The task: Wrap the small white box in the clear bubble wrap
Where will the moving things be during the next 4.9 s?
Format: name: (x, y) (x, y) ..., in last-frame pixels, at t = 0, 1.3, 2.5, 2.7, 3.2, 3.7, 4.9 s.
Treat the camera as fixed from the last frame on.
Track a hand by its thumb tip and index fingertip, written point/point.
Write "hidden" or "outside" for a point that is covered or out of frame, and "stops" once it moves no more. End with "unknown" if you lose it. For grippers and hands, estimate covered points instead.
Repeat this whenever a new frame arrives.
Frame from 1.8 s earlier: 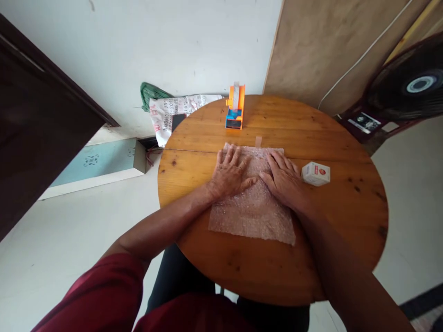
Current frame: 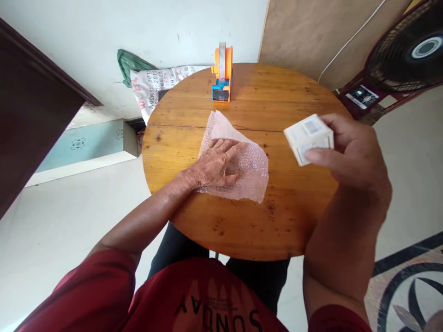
small white box: (309, 139) (236, 156) stops
clear bubble wrap sheet: (234, 161) (229, 163) (233, 153) (233, 154) (233, 151) (237, 162) (231, 147)
left hand: (237, 176)/(245, 148) (229, 149)/(239, 135) (223, 157)/(239, 146) (224, 160)/(239, 147) (229, 155)/(232, 142) (228, 189)/(233, 178) (234, 164)/(236, 160)
right hand: (299, 152)/(300, 134) (240, 164)/(235, 146) (254, 136)/(253, 118) (254, 136)/(253, 117) (253, 137)/(253, 119) (250, 140)/(241, 135) (240, 162)/(234, 142)

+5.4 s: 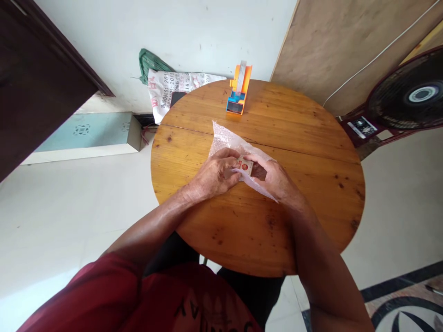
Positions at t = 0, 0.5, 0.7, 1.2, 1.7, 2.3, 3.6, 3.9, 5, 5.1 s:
small white box: (244, 167) (244, 174) (244, 175) (241, 175) (240, 176) (238, 183) stops
clear bubble wrap sheet: (240, 160) (242, 165) (240, 163) (242, 163) (239, 163) (245, 166) (244, 169) stops
left hand: (240, 175)/(243, 170) (243, 175)/(241, 175) (244, 174)/(241, 175) (234, 175)/(237, 169) (238, 172)/(234, 171) (242, 179)/(236, 175) (239, 175)/(235, 176) (239, 177)/(233, 176) (241, 179)/(238, 173) (241, 178)/(238, 173)
right hand: (244, 176)/(239, 159) (260, 166)/(245, 163) (253, 185)/(248, 170) (258, 175)/(261, 178) (249, 174)/(249, 171) (247, 177)/(249, 180) (249, 178)/(258, 183) (247, 177)/(255, 181) (251, 174)/(251, 175) (248, 179)/(247, 181)

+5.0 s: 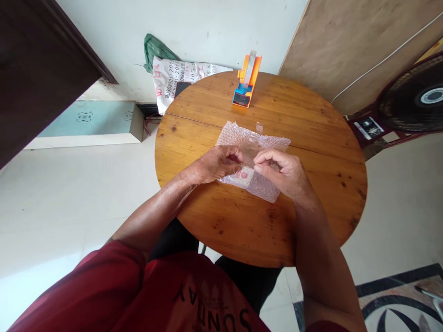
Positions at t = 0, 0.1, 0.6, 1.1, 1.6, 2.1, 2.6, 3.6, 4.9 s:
clear bubble wrap sheet: (250, 162) (250, 162) (251, 161) (244, 164) (243, 164) (244, 164) (250, 165) (259, 167) (265, 168)
left hand: (246, 171)/(242, 166) (245, 171)/(242, 166) (245, 170)/(242, 166) (214, 164)/(213, 163) (223, 171)/(211, 154) (223, 168)/(220, 166) (238, 165)/(233, 164) (241, 179)/(243, 180) (245, 180)/(257, 165)
right hand: (256, 167)/(256, 168) (253, 171)/(251, 173) (244, 177)/(240, 180) (245, 177)/(240, 180) (245, 177)/(239, 180) (244, 177)/(238, 179) (245, 175)/(234, 176) (244, 178)/(249, 165) (264, 148)/(263, 155)

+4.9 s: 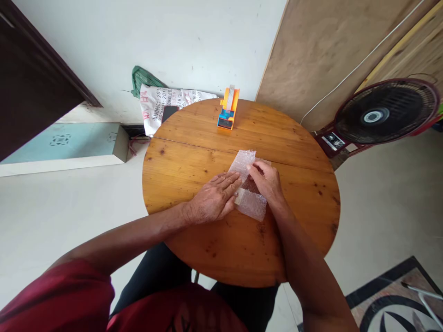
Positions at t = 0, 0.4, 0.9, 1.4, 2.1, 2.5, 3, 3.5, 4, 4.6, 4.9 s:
clear bubble wrap sheet: (251, 184) (250, 185) (248, 186) (249, 185) (247, 185) (248, 186) (247, 185) (244, 181) (240, 180) (237, 180) (236, 180)
right hand: (248, 166)/(248, 172) (246, 168)/(247, 173) (247, 164)/(245, 169) (262, 171)/(262, 172) (256, 202)/(262, 207) (260, 208)/(261, 209) (257, 206)/(258, 208) (254, 197)/(261, 207) (250, 192)/(253, 193) (244, 192)/(247, 178) (245, 200)/(244, 181)

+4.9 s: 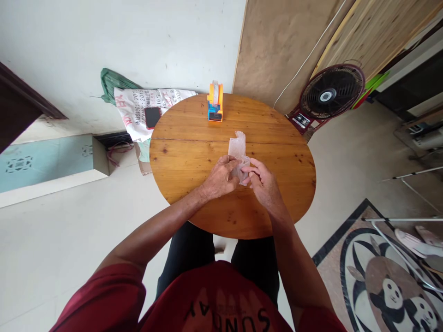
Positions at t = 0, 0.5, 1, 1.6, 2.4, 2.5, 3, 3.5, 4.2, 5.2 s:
right hand: (251, 174)/(246, 160) (250, 179)/(247, 158) (253, 164)/(251, 164) (245, 160)/(244, 163) (245, 145)/(243, 138) (245, 146)/(244, 140) (249, 145)/(247, 146) (246, 142)/(246, 146) (244, 139)/(248, 147) (241, 145)/(244, 149)

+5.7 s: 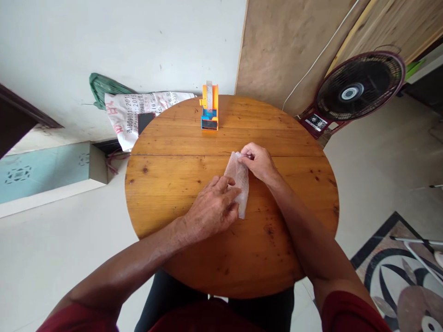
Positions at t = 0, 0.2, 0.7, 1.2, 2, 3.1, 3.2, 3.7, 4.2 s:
right hand: (239, 159)/(242, 156) (238, 156)/(240, 146) (236, 155)/(236, 146) (235, 155)/(235, 147) (235, 154)/(235, 144) (235, 154)/(236, 144) (235, 154)/(236, 144) (236, 149)/(239, 140) (237, 160)/(238, 144)

